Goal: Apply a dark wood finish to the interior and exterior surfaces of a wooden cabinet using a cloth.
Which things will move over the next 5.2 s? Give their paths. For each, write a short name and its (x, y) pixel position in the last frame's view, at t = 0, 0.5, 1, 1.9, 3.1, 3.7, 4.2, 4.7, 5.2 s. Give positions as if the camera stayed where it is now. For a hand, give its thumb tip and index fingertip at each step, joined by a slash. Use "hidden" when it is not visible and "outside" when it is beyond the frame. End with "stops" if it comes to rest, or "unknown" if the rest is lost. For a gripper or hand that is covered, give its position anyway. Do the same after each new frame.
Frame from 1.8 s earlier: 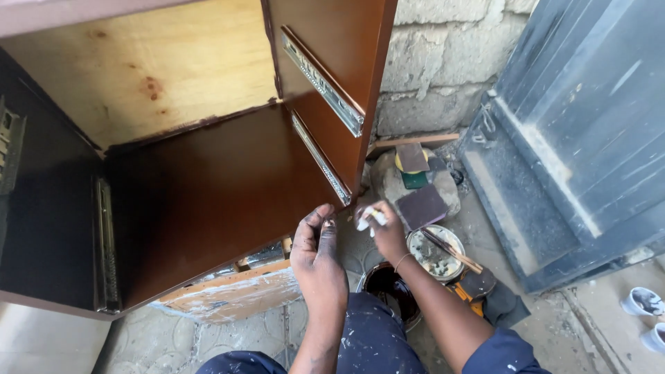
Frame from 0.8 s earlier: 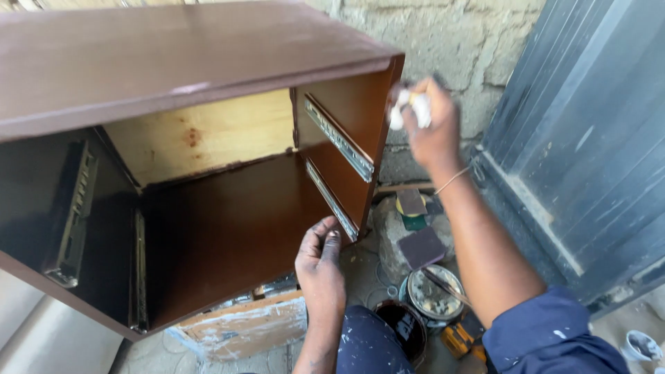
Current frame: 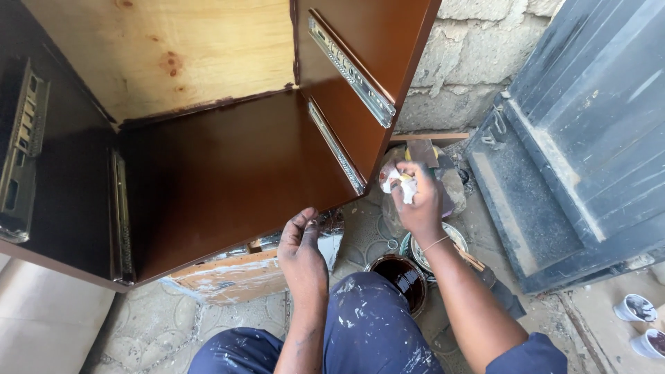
stained white cloth pad: (397, 181) (416, 136) (375, 214) (383, 284) (386, 290) (397, 290) (390, 293) (390, 293) (396, 273)
left hand: (312, 223)/(314, 210) (312, 228)/(314, 213) (331, 241)/(338, 231) (362, 292)/(366, 285) (361, 303)/(363, 297) (371, 305)/(371, 297) (373, 310)/(374, 304) (366, 301)/(372, 298) (347, 302)/(353, 302)
right hand: (391, 184)/(395, 171) (419, 139)/(425, 126) (371, 216)/(375, 210) (383, 282)/(385, 285) (390, 292)/(390, 291) (396, 287)/(397, 288) (384, 286)/(391, 287) (391, 289)/(390, 290) (398, 258)/(390, 258)

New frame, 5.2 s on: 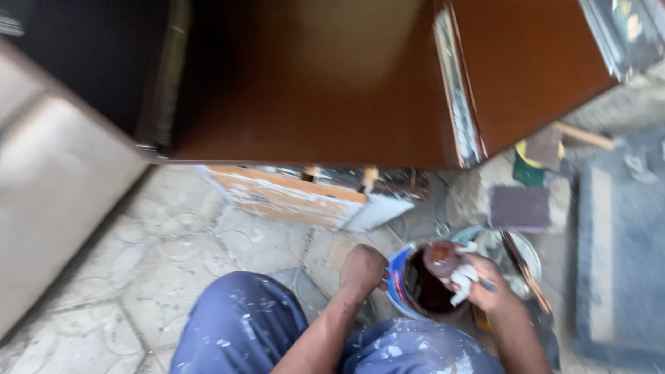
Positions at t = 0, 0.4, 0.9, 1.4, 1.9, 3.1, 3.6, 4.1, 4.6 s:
stained white cloth pad: (449, 266) (480, 208) (201, 105) (214, 16) hidden hidden (229, 158) (239, 251) (285, 31)
left hand: (381, 271)/(386, 274) (312, 253)/(348, 245) (216, 186)/(230, 241) (219, 154)/(218, 199) (136, 183)/(158, 217) (82, 189)/(110, 222) (114, 190)/(105, 247) (100, 186)/(105, 240) (126, 199)/(142, 232)
right hand: (460, 252)/(448, 247) (521, 152)/(476, 164) (198, 113)/(190, 121) (214, 14)/(216, 13) outside/(199, 26) outside (239, 161)/(226, 170) (237, 265)/(228, 268) (268, 29)/(274, 19)

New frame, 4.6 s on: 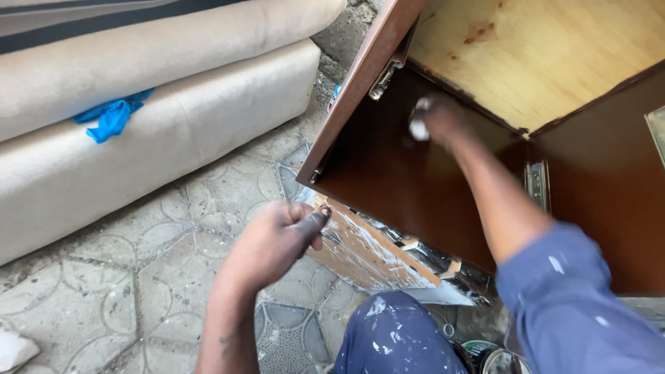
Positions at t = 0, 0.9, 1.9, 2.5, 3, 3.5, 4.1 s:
stained white cloth pad: (420, 122) outside (427, 366) outside outside (477, 203) (459, 77)
left hand: (322, 219)/(322, 250) (445, 352)/(448, 353) (409, 350)/(414, 350) (412, 348)/(413, 350) (413, 343)/(406, 350) (471, 297)/(469, 319) (392, 164)/(400, 143)
right hand: (410, 115)/(414, 109) outside (433, 367)/(428, 362) outside (457, 354)/(455, 360) (479, 196)/(483, 191) (450, 84)/(456, 80)

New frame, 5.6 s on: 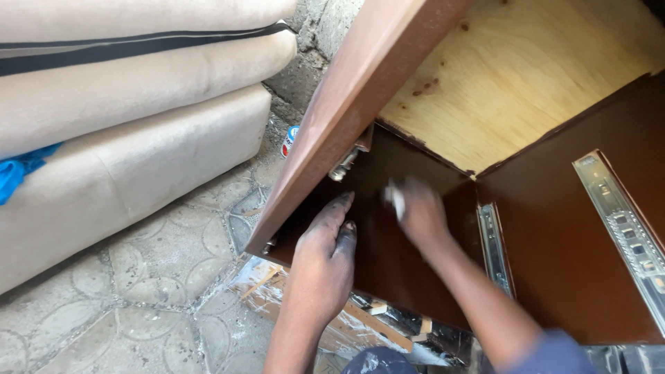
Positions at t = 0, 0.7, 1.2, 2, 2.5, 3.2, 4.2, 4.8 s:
stained white cloth pad: (394, 198) (377, 213) (359, 242) outside outside outside outside (484, 331)
left hand: (347, 226)/(351, 195) (339, 224)/(348, 193) (305, 301)/(328, 309) outside outside outside outside (382, 327)/(404, 341)
right hand: (398, 198)/(392, 188) (379, 214)/(382, 205) (361, 236)/(356, 238) outside outside outside outside (496, 328)/(482, 303)

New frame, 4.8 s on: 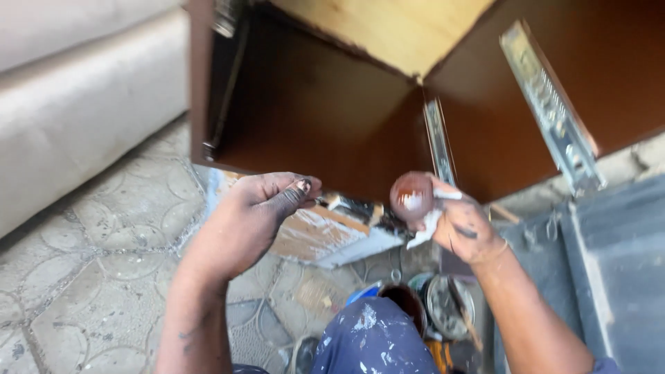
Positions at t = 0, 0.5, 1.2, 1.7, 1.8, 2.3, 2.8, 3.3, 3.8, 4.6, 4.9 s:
stained white cloth pad: (417, 202) (378, 121) (373, 89) (371, 90) (375, 55) (382, 207) (373, 104) (353, 51) (357, 184) (373, 271) (436, 291)
left hand: (301, 186)/(326, 198) (295, 143)/(305, 125) (273, 121)/(278, 104) (273, 105)/(281, 90) (275, 112)/(279, 96) (279, 98)/(285, 81) (279, 109)/(285, 95) (272, 105)/(275, 90) (266, 110)/(271, 95) outside/(118, 339) outside
right hand: (425, 197)/(414, 180) (373, 120)/(371, 119) (365, 87)/(371, 85) (372, 90)/(378, 85) (371, 60)/(371, 55) (390, 214)/(379, 206) (364, 104)/(368, 93) (349, 59)/(350, 45) (355, 193)/(356, 178) (361, 247)/(353, 256) (417, 240)/(408, 267)

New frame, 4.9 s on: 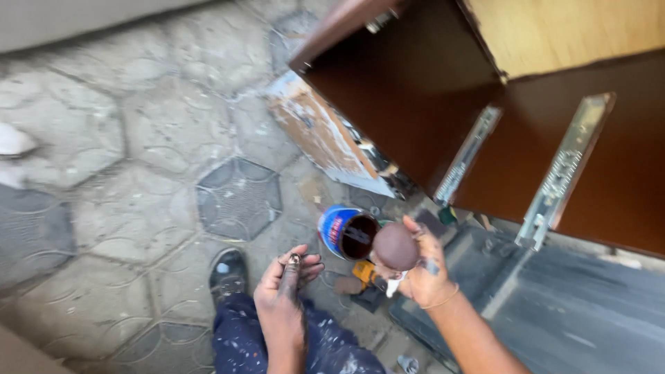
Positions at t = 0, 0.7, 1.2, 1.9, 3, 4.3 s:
stained white cloth pad: (396, 252) (387, 261) (353, 225) (358, 236) (359, 240) (361, 244)
left hand: (293, 258)/(303, 249) (370, 281)/(371, 270) (366, 282)/(357, 265) (364, 278)/(360, 264) (350, 267)/(346, 258) (345, 270)/(344, 266)
right hand: (406, 221)/(390, 230) (381, 260)/(385, 258) (355, 226)/(353, 227) (361, 231)/(361, 232) (360, 236)/(361, 238) (364, 242)/(362, 243)

